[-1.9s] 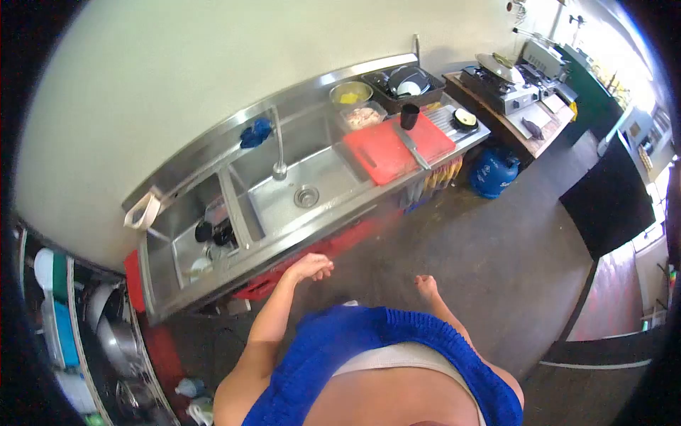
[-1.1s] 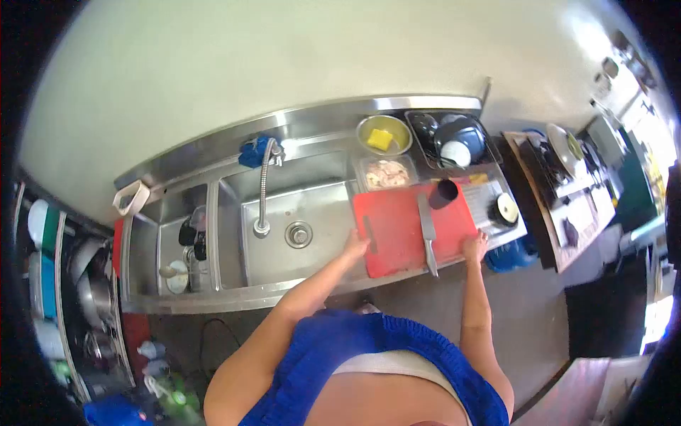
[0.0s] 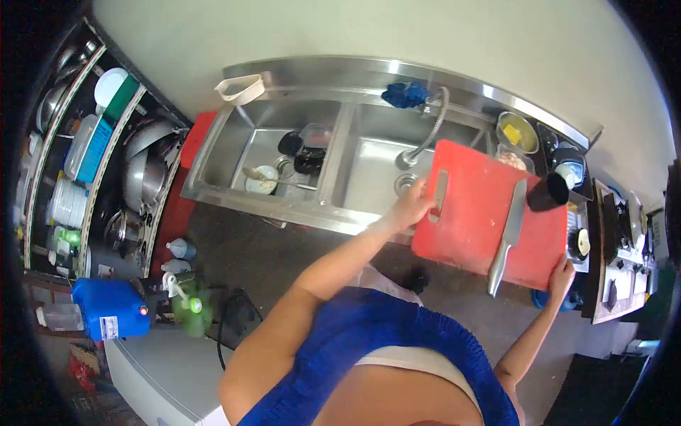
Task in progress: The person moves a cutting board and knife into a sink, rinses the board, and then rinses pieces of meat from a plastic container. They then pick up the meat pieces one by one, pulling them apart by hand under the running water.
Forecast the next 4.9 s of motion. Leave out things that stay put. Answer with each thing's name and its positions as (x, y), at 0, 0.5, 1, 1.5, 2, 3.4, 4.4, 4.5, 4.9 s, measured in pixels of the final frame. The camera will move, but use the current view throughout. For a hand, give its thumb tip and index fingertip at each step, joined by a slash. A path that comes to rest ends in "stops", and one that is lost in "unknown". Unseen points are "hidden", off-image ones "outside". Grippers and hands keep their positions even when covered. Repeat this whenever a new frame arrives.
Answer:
red cutting board: (493, 215) (300, 160) (257, 151) (314, 131) (394, 153) (407, 194) (404, 200) stops
large steel knife: (509, 234) (324, 168) (258, 165) (320, 145) (405, 168) (409, 198) stops
black cup: (548, 193) (350, 104) (275, 119) (353, 115) (433, 140) (429, 175) stops
clear plastic container: (514, 162) (514, 162) (514, 162) (514, 162) (514, 162) (514, 162) (483, 173) (481, 158) (412, 129)
pile of raw meat pieces: (513, 162) (513, 162) (513, 162) (513, 162) (513, 162) (513, 162) (482, 174) (480, 159) (415, 132)
left hand: (437, 198)/(438, 178) (240, 165)/(238, 150) (208, 161)/(208, 161) (270, 114)/(270, 115) (354, 130)/(350, 128) (383, 176)/(381, 175) (436, 105)/(437, 91) (446, 98)/(452, 84) (395, 84)/(415, 69)
right hand: (563, 253)/(560, 260) (415, 164)/(415, 163) (316, 154)/(321, 151) (369, 164)/(375, 161) (449, 189)/(447, 189) (456, 166)/(456, 167) (502, 174)/(499, 175) (502, 155)/(500, 154) (433, 103)/(430, 102)

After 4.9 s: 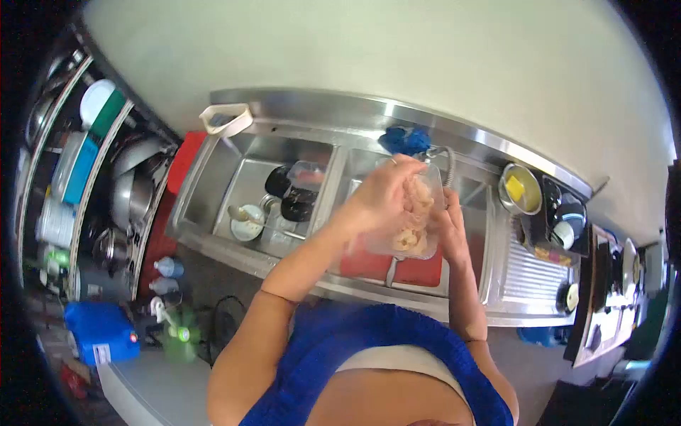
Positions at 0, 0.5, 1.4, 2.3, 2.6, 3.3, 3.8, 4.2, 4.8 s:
clear plastic container: (409, 211) (365, 214) (353, 224) (348, 228) (349, 228) (348, 237) (355, 238) (367, 238) (383, 240)
pile of raw meat pieces: (412, 214) (370, 215) (355, 224) (349, 228) (350, 228) (348, 238) (355, 239) (367, 239) (383, 240)
left hand: (395, 182)/(422, 163) (358, 190)/(363, 180) (352, 202)/(355, 191) (337, 211)/(340, 207) (333, 207)/(338, 204) (339, 214)/(343, 204) (332, 219)/(336, 210) (348, 229)/(347, 221) (372, 227)/(373, 228)
right hand: (438, 197)/(434, 188) (385, 198)/(385, 185) (366, 207)/(367, 200) (367, 225)/(371, 210) (368, 223)/(370, 210) (364, 232)/(367, 217) (362, 245)/(371, 223) (380, 243)/(381, 231) (431, 161)/(422, 163)

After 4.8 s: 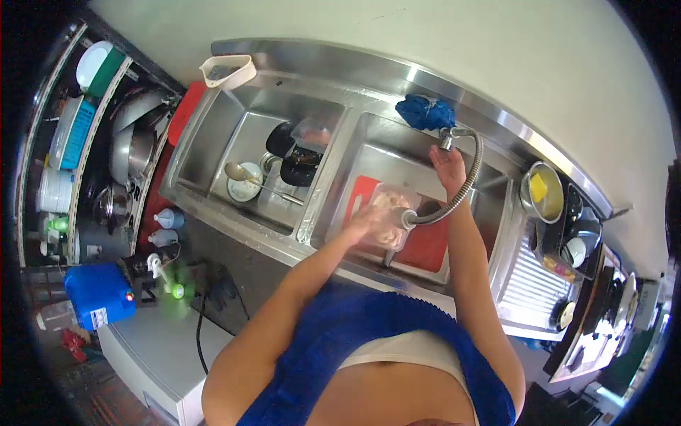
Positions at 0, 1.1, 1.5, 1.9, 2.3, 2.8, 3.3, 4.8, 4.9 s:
clear plastic container: (387, 218) (374, 220) (376, 225) stops
pile of raw meat pieces: (387, 218) (372, 218) (373, 222) (372, 229) (372, 236) stops
left hand: (376, 205)/(378, 205) (370, 210)/(371, 206) (376, 214)/(379, 203) (375, 210)/(376, 211) (369, 212)/(375, 210) (361, 208)/(364, 204) (364, 209)/(367, 202) (364, 204)/(373, 206) (366, 205)/(371, 206)
right hand: (454, 142)/(443, 143) (381, 207)/(387, 195) (393, 208)/(400, 199) (385, 219)/(389, 212) (388, 216)/(391, 211) (381, 219)/(383, 210) (376, 222)/(380, 212) (387, 221)/(387, 213) (394, 217)/(395, 208)

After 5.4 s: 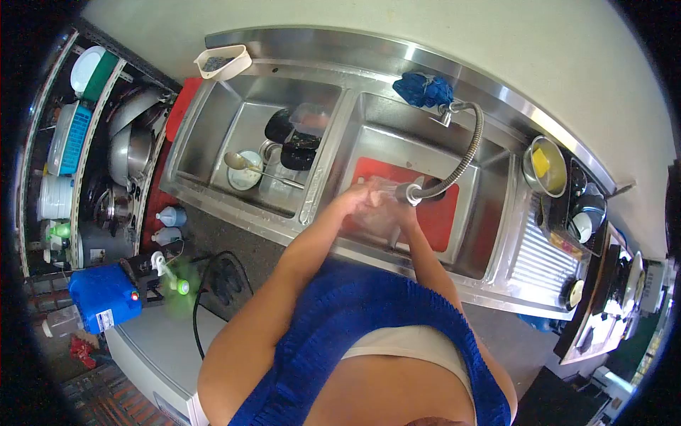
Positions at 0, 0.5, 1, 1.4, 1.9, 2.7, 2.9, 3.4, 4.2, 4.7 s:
left hand: (377, 179)/(382, 187) (373, 189)/(374, 189) (362, 187)/(365, 183) (369, 197)/(367, 191) (358, 187)/(359, 186) stops
right hand: (381, 195)/(389, 188) (386, 198)/(389, 191) (375, 200)/(370, 197) (378, 198)/(372, 193) stops

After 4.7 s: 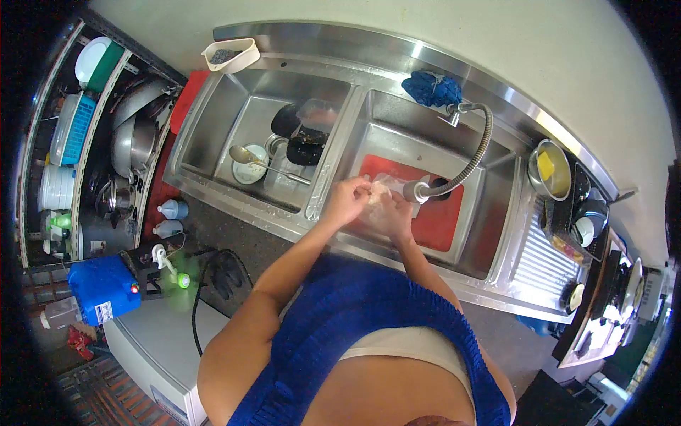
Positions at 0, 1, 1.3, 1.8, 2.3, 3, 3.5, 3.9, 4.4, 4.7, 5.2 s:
clear plastic container: (384, 203) (384, 203) (384, 203) (384, 203) (384, 203) (384, 203) (384, 203) (385, 204) (390, 200) (383, 185) (416, 196)
pile of raw meat pieces: (377, 216) (377, 216) (377, 216) (377, 216) (377, 216) (377, 216) (377, 216) (384, 207) (389, 214) stops
left hand: (366, 188)/(368, 187) (364, 189)/(362, 187) (370, 191)/(371, 188) (364, 186)/(361, 185) (372, 192)/(371, 187) (369, 188)/(368, 189) (370, 186)/(368, 185) (371, 197)/(361, 185) (375, 197)/(366, 173) (369, 186)/(371, 167) (397, 191)/(400, 191)
right hand: (383, 192)/(379, 188) (382, 193)/(378, 189) (382, 194)/(378, 189) (381, 194)/(379, 188) (384, 192)/(377, 191) (381, 194)/(377, 194) (396, 194)/(392, 189) (422, 202)/(420, 203) (408, 198)/(407, 196) (402, 194)/(403, 192) (412, 231)/(411, 227)

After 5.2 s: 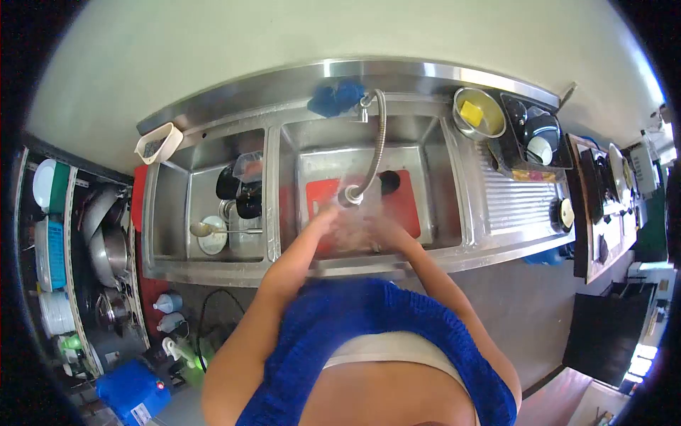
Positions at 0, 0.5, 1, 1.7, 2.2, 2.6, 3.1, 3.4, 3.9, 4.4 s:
clear plastic container: (359, 200) (411, 188) (486, 190) stops
pale raw meat piece: hidden hidden hidden hidden hidden (357, 211) (389, 208) (390, 206) (396, 208) (461, 192)
left hand: (340, 203)/(344, 202) (366, 120)/(365, 124) (371, 114)/(370, 113) (365, 117)/(364, 117) (340, 173)/(338, 172) (359, 206)/(359, 205) (382, 200)/(392, 204) (385, 194)/(392, 197) (388, 196)/(399, 192) (364, 215)/(369, 206)
right hand: (369, 233)/(367, 229) (435, 204)/(430, 206) (468, 205)/(470, 203) (374, 216)/(378, 209) (342, 201)/(341, 193) (359, 210)/(361, 194) (394, 212)/(395, 199) (408, 207)/(404, 195) (403, 216)/(399, 197) (468, 187)/(466, 181)

